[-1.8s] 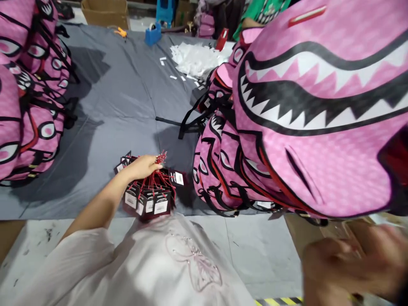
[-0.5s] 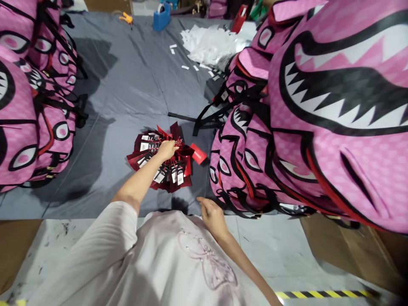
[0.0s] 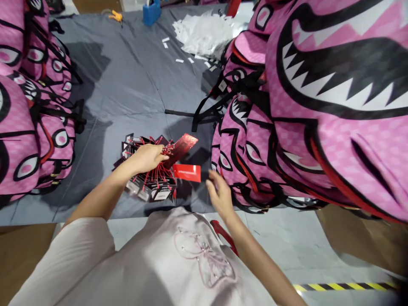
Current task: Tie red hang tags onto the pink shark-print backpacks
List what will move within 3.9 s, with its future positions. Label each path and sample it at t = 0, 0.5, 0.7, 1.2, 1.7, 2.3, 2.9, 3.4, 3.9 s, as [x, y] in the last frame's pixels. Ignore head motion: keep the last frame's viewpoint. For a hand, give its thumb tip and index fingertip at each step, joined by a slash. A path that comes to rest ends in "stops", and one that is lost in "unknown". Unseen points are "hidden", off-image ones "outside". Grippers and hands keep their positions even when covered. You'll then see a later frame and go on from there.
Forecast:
bundle of red hang tags: [153, 168] [160, 167] [153, 174] [170, 161] stops
red hang tag with barcode label: hidden hidden hidden hidden hidden [171, 190] [188, 199] [195, 200] [207, 199]
left hand: [167, 157]/[161, 158] [170, 165]/[166, 167] [177, 158]/[172, 158] [172, 149]/[171, 145] [168, 160]/[166, 162] [169, 185]/[170, 189] [199, 183]/[202, 184] [213, 187]/[215, 188] [213, 187]/[216, 186]
right hand: [207, 180]/[206, 171] [177, 177]/[176, 162] [181, 173]/[180, 160] [192, 172]/[188, 167] [177, 170]/[172, 161] [191, 174]/[188, 163] [226, 196]/[223, 191] [225, 197]/[222, 196] [223, 197]/[226, 200]

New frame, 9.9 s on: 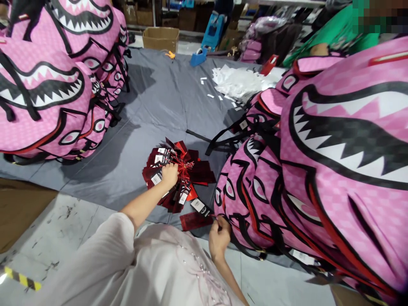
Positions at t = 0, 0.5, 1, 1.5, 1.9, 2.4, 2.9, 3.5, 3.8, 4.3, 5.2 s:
red hang tag with barcode label: [196, 215] [189, 219] [189, 219] [189, 219] [189, 219] [189, 219] hidden hidden hidden hidden hidden
red hang tag with barcode label: hidden hidden hidden hidden [167, 155] [169, 158] [204, 215] [201, 217] [203, 219] [202, 222] [200, 225]
left hand: [177, 171]/[175, 169] [176, 169]/[174, 169] [177, 169]/[176, 169] [172, 171]/[172, 172] [166, 163]/[166, 164] [159, 157]/[160, 158] [212, 199]/[215, 202] [223, 204]/[226, 209] [216, 212]/[226, 206] [224, 210]/[225, 213] [227, 216]/[227, 218]
right hand: [216, 219]/[217, 216] [182, 177]/[181, 178] [181, 172]/[180, 175] [183, 164]/[182, 169] [188, 172]/[185, 177] [194, 196]/[191, 193] [233, 225]/[240, 215] [235, 223]/[230, 220] [233, 227]/[231, 229] [236, 222]/[236, 220] [235, 215]/[233, 217]

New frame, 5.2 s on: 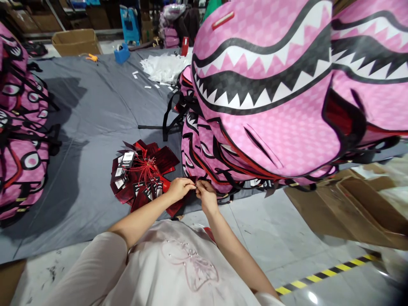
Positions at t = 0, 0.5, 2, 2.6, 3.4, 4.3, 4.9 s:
red hang tag with barcode label: [176, 205] [177, 206] [178, 206] [177, 206] [178, 199] [180, 185] [182, 181]
left hand: [194, 185]/[195, 187] [193, 186]/[193, 187] [190, 188]/[193, 188] [190, 188]/[193, 189] [191, 189]/[193, 189] [191, 188]/[193, 188] [178, 179]/[179, 178]

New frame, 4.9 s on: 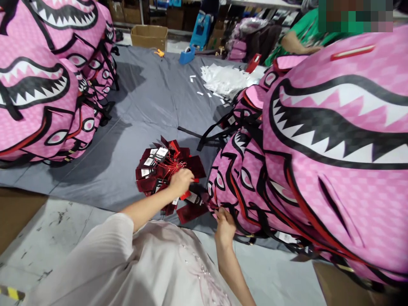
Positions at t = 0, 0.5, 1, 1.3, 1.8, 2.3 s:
red hang tag with barcode label: hidden hidden hidden hidden [180, 175] [197, 210]
left hand: [204, 193]/[205, 192] [172, 167]/[171, 169] [169, 169]/[169, 173] [170, 171]/[168, 173] [199, 168]/[198, 170] [238, 195]/[238, 198]
right hand: [219, 208]/[219, 207] [203, 202]/[201, 197] [174, 178]/[172, 164] [180, 172]/[176, 168] [221, 193]/[224, 184] [261, 221]/[262, 213]

